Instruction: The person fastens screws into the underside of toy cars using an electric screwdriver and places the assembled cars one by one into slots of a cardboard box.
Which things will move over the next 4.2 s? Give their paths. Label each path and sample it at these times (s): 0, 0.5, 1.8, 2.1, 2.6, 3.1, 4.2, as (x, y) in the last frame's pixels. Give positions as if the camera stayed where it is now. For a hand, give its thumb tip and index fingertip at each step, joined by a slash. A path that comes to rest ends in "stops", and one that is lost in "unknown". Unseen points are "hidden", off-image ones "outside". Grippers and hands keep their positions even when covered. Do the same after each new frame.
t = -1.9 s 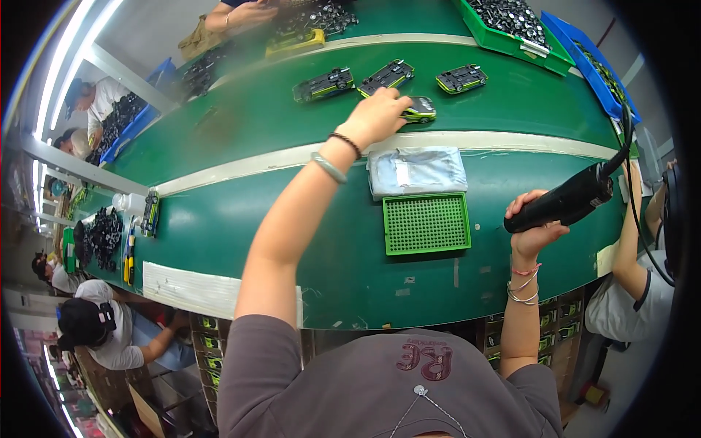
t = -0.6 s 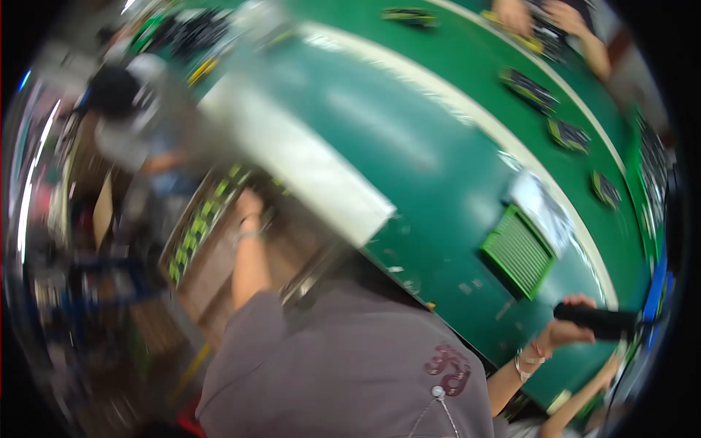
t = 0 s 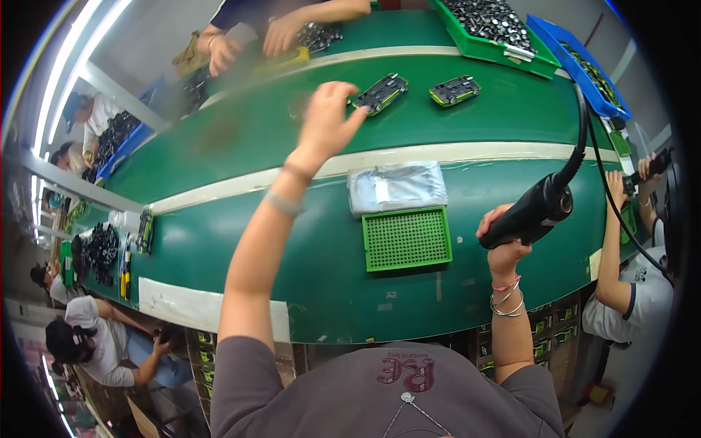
black electric screwdriver: (528, 212) (532, 210) (490, 178) (481, 168) (515, 128) (476, 108) (493, 179)
green and black toy car: (380, 94) (398, 104) (401, 181) (401, 182) (403, 183) (402, 183) hidden
left hand: (363, 110)/(354, 92) (393, 126)/(391, 102) (391, 202)/(401, 176) stops
right hand: (532, 233)/(493, 215) (538, 244)/(495, 213) (499, 224)/(435, 188) (491, 217)/(431, 185) (539, 177)/(462, 133) (491, 132)/(436, 138) (509, 225)/(440, 190)

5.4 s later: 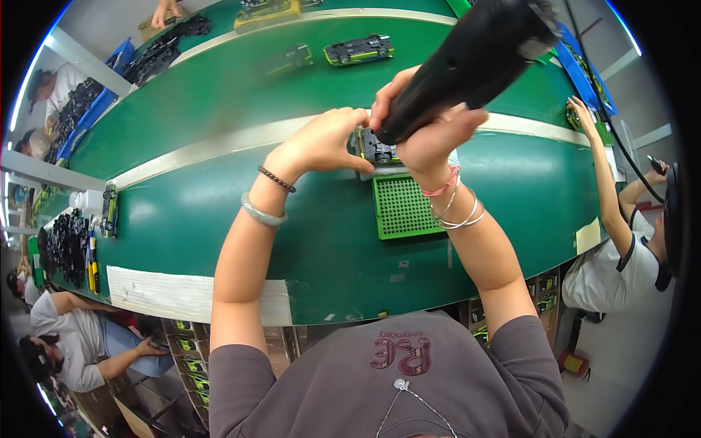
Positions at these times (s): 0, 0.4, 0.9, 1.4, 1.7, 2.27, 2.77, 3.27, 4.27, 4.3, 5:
black electric screwdriver: (466, 66) (427, 60) (397, 57) (547, 84) (560, 178) (549, 177) (543, 174) (540, 167) (494, 200) stops
green and black toy car: (389, 147) (392, 147) (398, 147) (385, 127) (250, 90) (431, 83) (196, 136) (169, 344) (318, 251) (322, 239) (345, 234)
left hand: (368, 168)/(368, 125) (370, 170)/(375, 126) (367, 170)/(362, 134) (357, 139)/(356, 100) (271, 93)/(271, 62) (429, 89)/(434, 74) (194, 155)/(190, 133) (173, 352)/(163, 349) (277, 242)/(319, 216) (279, 241)/(320, 215) (311, 228)/(350, 209)
right hand: (504, 123)/(389, 92) (455, 112)/(370, 96) (423, 88)/(361, 109) (565, 131)/(476, 84) (571, 210)/(520, 172) (554, 213)/(508, 176) (554, 197)/(512, 164) (561, 177)/(508, 151) (352, 316)/(331, 218) (366, 321)/(345, 224) (391, 250)/(386, 197)

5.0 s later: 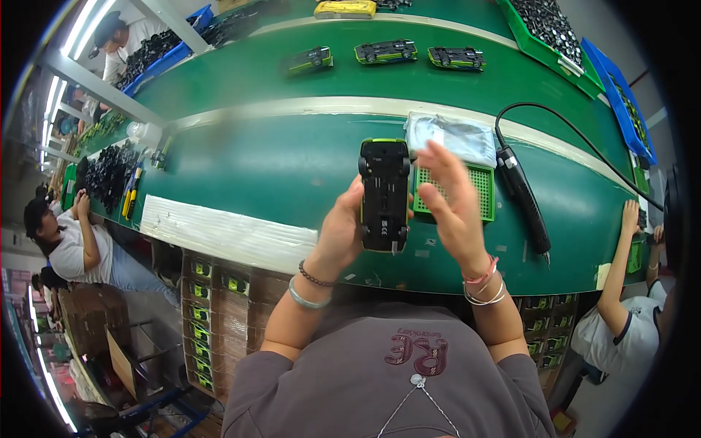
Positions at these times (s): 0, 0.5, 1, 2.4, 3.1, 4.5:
green and black toy car: (384, 195) (396, 199) (394, 196) (331, 196) (380, 146) (462, 91)
left hand: (356, 180)/(393, 175) (390, 191)/(402, 176) (346, 168)/(402, 172) (321, 206)/(327, 180) (373, 174)/(377, 146) (459, 86)/(469, 76)
right hand: (422, 205)/(425, 161) (413, 190)/(408, 168) (421, 244)/(437, 174) (462, 276)/(471, 245) (515, 258)/(513, 249) (564, 257)/(552, 262)

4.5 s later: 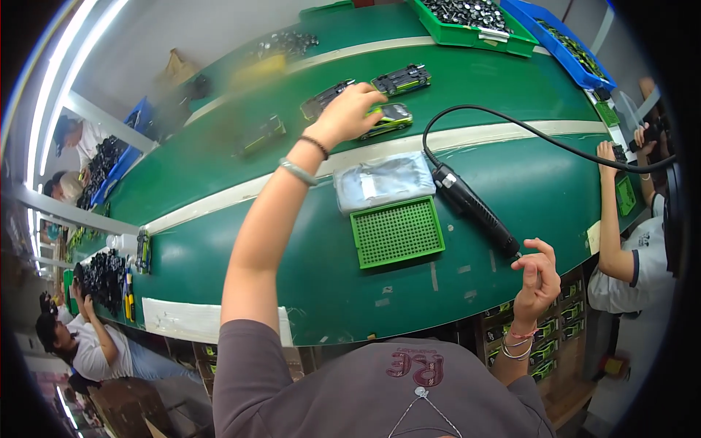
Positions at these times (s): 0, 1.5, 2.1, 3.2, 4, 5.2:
black electric screwdriver: (476, 211) (476, 211) (476, 211) (475, 201) (529, 184) (456, 153)
green and black toy car: (383, 119) (325, 140) (175, 229) hidden hidden hidden
green and black toy car: (326, 100) (326, 100) (326, 100) (326, 100) (384, 162) (378, 177)
left hand: (378, 116)/(385, 101) (327, 134)/(320, 116) (196, 245)/(171, 240) (248, 167)/(240, 160) (378, 184)/(384, 156) (378, 199)/(389, 171)
right hand: (530, 259)/(521, 265) (528, 253)/(515, 257) (523, 220)/(511, 211) (490, 229)/(507, 204) (500, 213)/(497, 186) (475, 196)/(410, 175)

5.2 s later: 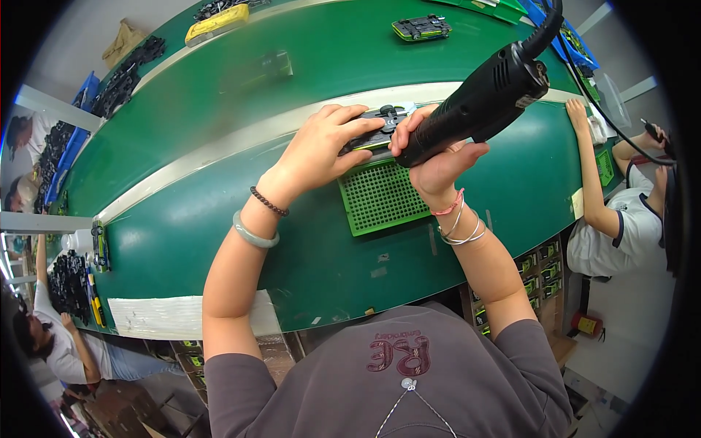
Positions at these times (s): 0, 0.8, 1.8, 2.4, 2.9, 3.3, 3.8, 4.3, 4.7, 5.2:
black electric screwdriver: (475, 105) (525, 70) (458, 43) (491, 111) (478, 110) (480, 102) (390, 35) (332, 46) (353, 40) (538, 151)
green and black toy car: (370, 129) (376, 131) (377, 132) (376, 129) (369, 130) (364, 132) (355, 137) (366, 135) (366, 132) (136, 129)
right hand: (496, 155)/(410, 127) (559, 124)/(456, 70) (485, 68)/(412, 74) (515, 160)/(424, 127) (497, 160)/(412, 132) (506, 156)/(416, 125) (437, 86)/(327, 84) (357, 69)/(305, 106) (402, 66)/(320, 89) (556, 184)/(497, 149)

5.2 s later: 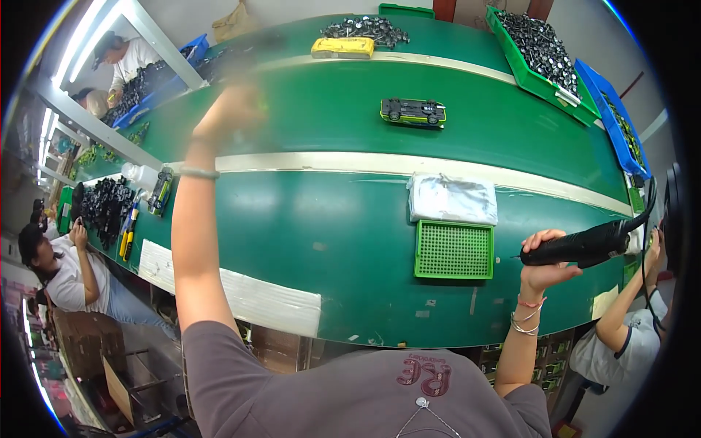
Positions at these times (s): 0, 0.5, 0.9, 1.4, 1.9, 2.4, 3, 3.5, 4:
black electric screwdriver: (576, 245) (571, 240) (571, 243) (572, 221) (567, 209) (562, 230) (563, 226) (563, 228) (567, 219)
green and black toy car: (250, 107) (318, 96) (361, 82) (160, 248) (236, 380) hidden hidden hidden hidden
green and black toy car: (413, 112) (413, 112) (413, 112) (413, 112) (413, 112) (413, 112) (439, 115) (462, 196) (463, 194)
left hand: (264, 120)/(262, 98) (332, 69)/(327, 58) (357, 93)/(360, 77) (161, 274)/(146, 264) (228, 373)/(221, 378) (213, 231)/(208, 225) (429, 127)/(433, 111) (443, 209)/(458, 189) (446, 209)/(460, 191)
right hand: (583, 275)/(546, 238) (577, 268)/(540, 235) (577, 270)/(541, 235) (584, 241)/(547, 210) (581, 230)/(543, 201) (569, 257)/(535, 222) (567, 258)/(530, 228) (564, 261)/(526, 229) (578, 269)/(519, 213)

